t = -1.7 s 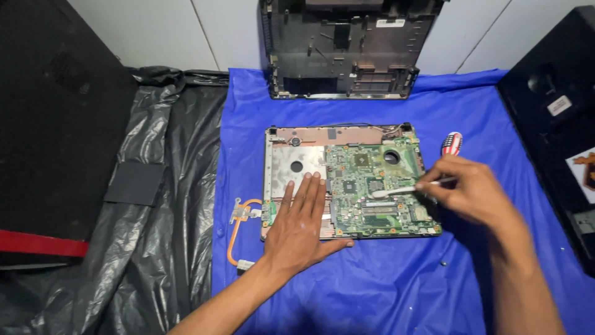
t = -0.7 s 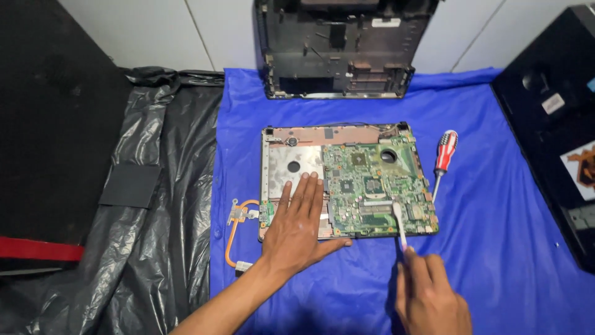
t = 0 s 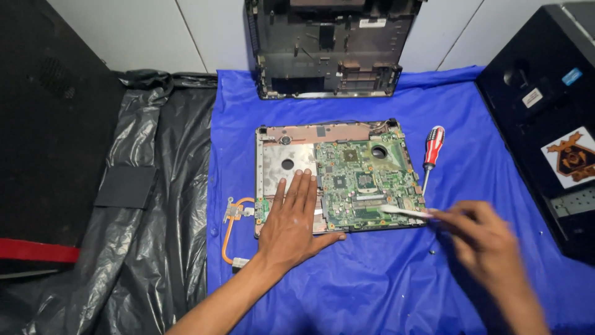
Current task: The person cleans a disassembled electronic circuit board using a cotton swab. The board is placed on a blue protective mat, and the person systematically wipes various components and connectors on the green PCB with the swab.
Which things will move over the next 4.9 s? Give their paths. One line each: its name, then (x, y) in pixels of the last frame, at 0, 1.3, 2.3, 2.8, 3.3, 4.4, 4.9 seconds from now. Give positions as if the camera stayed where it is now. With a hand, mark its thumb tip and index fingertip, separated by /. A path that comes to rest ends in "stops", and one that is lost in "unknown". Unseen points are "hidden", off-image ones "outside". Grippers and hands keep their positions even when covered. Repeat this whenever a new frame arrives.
white and purple toothbrush: (423, 215) (348, 240) (352, 244) (354, 222) (353, 209) (438, 228) (391, 230)
right hand: (450, 236)/(432, 213) (353, 263)/(356, 241) (356, 277)/(360, 248) (351, 257)/(356, 227) (349, 242)/(354, 212) (462, 252)/(447, 229) (421, 244)/(399, 229)

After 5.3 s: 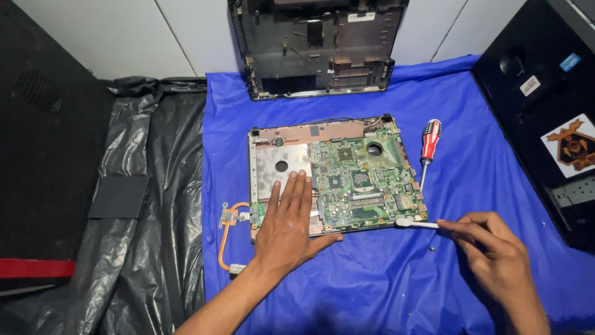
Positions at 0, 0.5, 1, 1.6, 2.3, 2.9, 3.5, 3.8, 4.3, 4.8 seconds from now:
white and purple toothbrush: (433, 225) (408, 236) (404, 219) (398, 235) (429, 187) (455, 209) (444, 217) (457, 218) (456, 219) (451, 217)
right hand: (454, 237)/(443, 222) (412, 268)/(410, 240) (406, 251)/(406, 221) (396, 269)/(399, 238) (439, 195)/(433, 185) (467, 218)/(464, 210) (455, 226)/(450, 219) (468, 225)/(464, 219) (468, 227)/(464, 219) (465, 230)/(460, 220)

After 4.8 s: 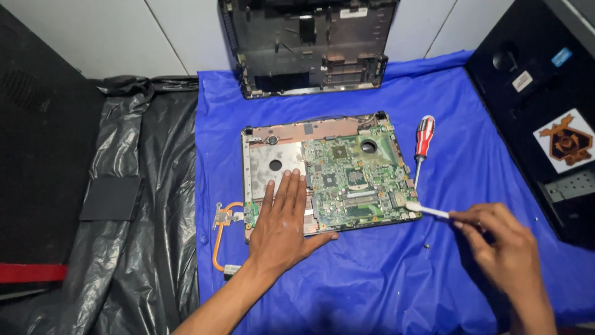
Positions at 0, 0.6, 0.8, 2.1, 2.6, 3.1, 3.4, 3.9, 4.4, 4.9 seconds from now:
white and purple toothbrush: (444, 214) (452, 193) (448, 186) (423, 128) (418, 119) (421, 122) (414, 128) (398, 147) (407, 137) (408, 141)
right hand: (459, 227)/(453, 217) (462, 201)/(458, 194) (462, 191)/(456, 186) (439, 133)/(430, 126) (434, 131)/(420, 121) (431, 131)/(424, 123) (433, 143)/(420, 129) (398, 168)/(403, 165) (421, 154)/(410, 141) (430, 152)/(411, 142)

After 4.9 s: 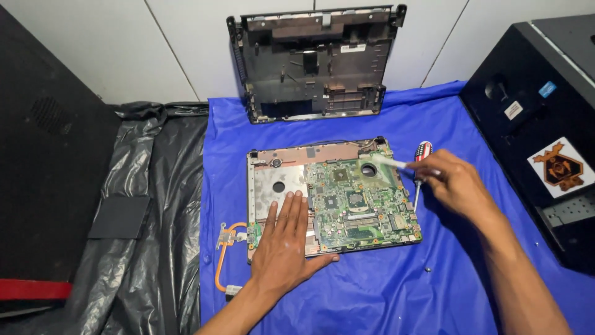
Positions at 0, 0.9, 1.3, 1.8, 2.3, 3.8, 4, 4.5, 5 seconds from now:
white and purple toothbrush: (405, 166) (372, 166) (354, 172) (339, 190) (332, 186) (322, 195) (338, 185) (342, 179) (350, 192)
right hand: (427, 177)/(408, 166) (400, 179)/(376, 164) (373, 183)/(358, 170) (350, 218)/(342, 196) (338, 207)/(336, 195) (336, 226)/(327, 202) (362, 197)/(344, 187) (373, 184)/(347, 178) (374, 192)/(359, 190)

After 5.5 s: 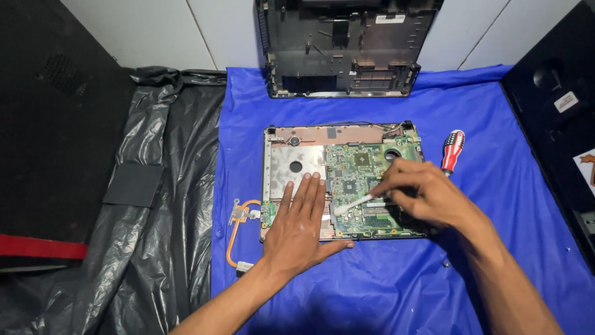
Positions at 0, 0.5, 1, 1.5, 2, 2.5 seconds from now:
white and purple toothbrush: (368, 197) (367, 198) (386, 200) (388, 199) (394, 192) (398, 191)
right hand: (389, 195)/(377, 196) (383, 194)/(374, 196) (400, 199)/(391, 196) (407, 196)/(390, 196) (414, 190)/(404, 189) (419, 188)/(406, 187)

